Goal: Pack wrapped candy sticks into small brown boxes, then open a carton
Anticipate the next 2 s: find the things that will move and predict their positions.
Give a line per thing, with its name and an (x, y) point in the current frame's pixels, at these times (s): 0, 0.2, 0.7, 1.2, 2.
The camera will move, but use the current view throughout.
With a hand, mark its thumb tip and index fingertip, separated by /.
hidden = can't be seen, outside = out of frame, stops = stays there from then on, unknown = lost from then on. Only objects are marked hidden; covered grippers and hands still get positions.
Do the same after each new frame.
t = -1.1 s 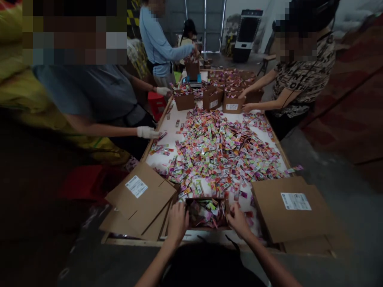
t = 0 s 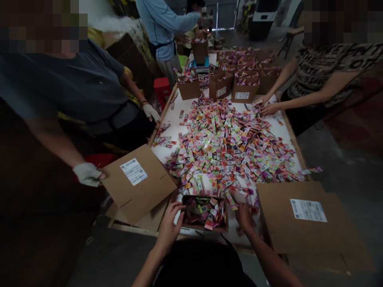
left hand: (182, 213)/(186, 209) (175, 219)/(177, 214) (175, 228)/(177, 221) (179, 221)/(180, 215) (186, 211)/(185, 208)
right hand: (240, 210)/(238, 207) (239, 204)/(240, 201) (234, 193)/(234, 188) (232, 185)/(232, 179) (212, 215)/(216, 218)

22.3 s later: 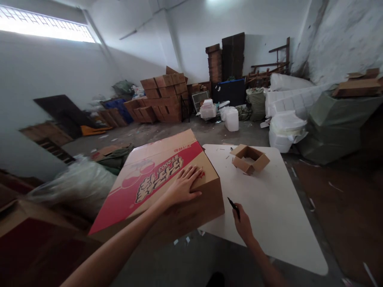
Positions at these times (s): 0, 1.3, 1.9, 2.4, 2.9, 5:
black utility knife: (235, 209) (230, 211) (228, 200) (223, 204) (218, 207) (196, 229)
right hand: (234, 210)/(232, 207) (229, 211)/(227, 212) (226, 191)/(223, 198) unknown

